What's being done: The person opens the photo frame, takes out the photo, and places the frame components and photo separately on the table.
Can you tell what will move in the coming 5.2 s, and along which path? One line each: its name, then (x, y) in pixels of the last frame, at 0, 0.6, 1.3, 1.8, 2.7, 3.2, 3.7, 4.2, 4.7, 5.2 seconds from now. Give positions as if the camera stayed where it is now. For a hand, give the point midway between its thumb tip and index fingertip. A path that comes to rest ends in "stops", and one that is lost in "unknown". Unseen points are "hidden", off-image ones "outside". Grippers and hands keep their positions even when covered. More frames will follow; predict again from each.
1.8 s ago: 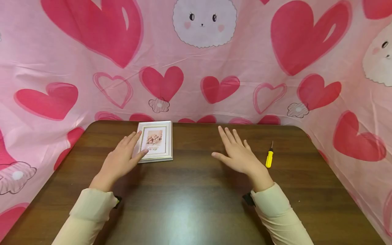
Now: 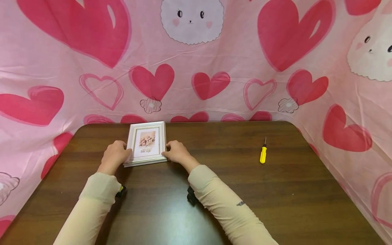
white photo frame: (146, 143) (148, 143) (158, 144) (168, 147) (184, 151) (191, 154) (198, 156) (203, 157) stops
left hand: (126, 151) (127, 152) (138, 154) (149, 156) (165, 160) (173, 163) (180, 165) (185, 165) (184, 165) (186, 173)
right hand: (162, 151) (164, 151) (176, 155) (186, 159) (203, 165) (212, 167) (218, 171) (224, 172) (226, 155) (222, 152)

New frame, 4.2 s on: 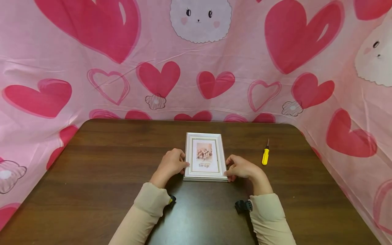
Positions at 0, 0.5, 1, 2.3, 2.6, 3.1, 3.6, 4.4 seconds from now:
left hand: (187, 162) (186, 163) (187, 170) (186, 172) (186, 172) (188, 172) stops
right hand: (225, 172) (228, 154) (224, 151) (223, 151) (226, 147) (228, 146) stops

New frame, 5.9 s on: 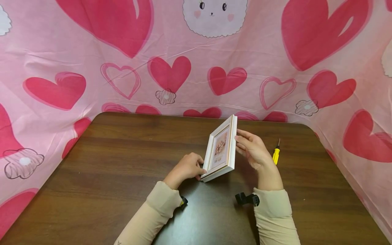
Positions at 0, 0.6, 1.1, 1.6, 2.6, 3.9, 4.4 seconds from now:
white photo frame: (220, 148) (219, 148) (216, 148) (215, 147) (209, 147) (205, 147) (203, 147)
left hand: (205, 171) (205, 173) (211, 154) (218, 158) (208, 157) (199, 155) (193, 154)
right hand: (236, 134) (231, 133) (227, 133) (223, 132) (222, 142) (211, 150) (211, 150)

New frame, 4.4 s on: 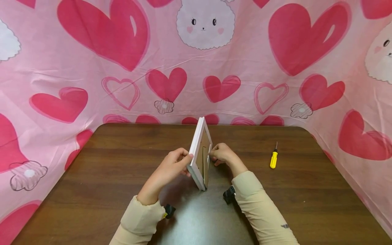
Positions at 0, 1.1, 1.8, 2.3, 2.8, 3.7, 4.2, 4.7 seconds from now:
white photo frame: (201, 153) (195, 154) (192, 155) (194, 156) (198, 158) (204, 161) (206, 161) (208, 163)
left hand: (191, 159) (179, 160) (175, 164) (174, 161) (177, 165) (185, 174) (188, 175) (190, 177)
right hand: (210, 156) (208, 156) (209, 155) (212, 154) (215, 156) (220, 153) (222, 153) (222, 156)

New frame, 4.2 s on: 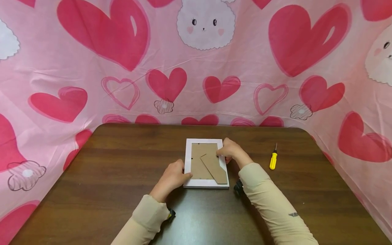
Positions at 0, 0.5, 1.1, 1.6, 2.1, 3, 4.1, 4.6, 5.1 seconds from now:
yellow-handled screwdriver: (274, 158) (274, 158) (274, 158) (273, 162) (266, 158) (267, 142) (241, 140) (218, 152) (215, 155)
right hand: (221, 154) (222, 156) (258, 142) (271, 158) (269, 160) (263, 139) (264, 130) (236, 137) (236, 146)

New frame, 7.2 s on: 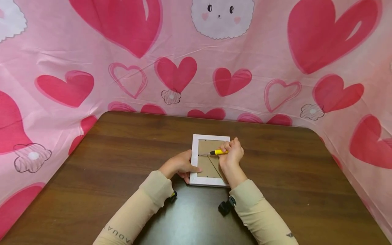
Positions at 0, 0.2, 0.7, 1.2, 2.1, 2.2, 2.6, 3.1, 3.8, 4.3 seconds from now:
yellow-handled screwdriver: (216, 152) (213, 151) (211, 149) (210, 145) (200, 142) (200, 142) (198, 142) (205, 142) (202, 141) (221, 133)
right hand: (235, 143) (231, 138) (226, 135) (218, 131) (204, 129) (203, 128) (201, 128) (212, 125) (205, 126) (228, 115)

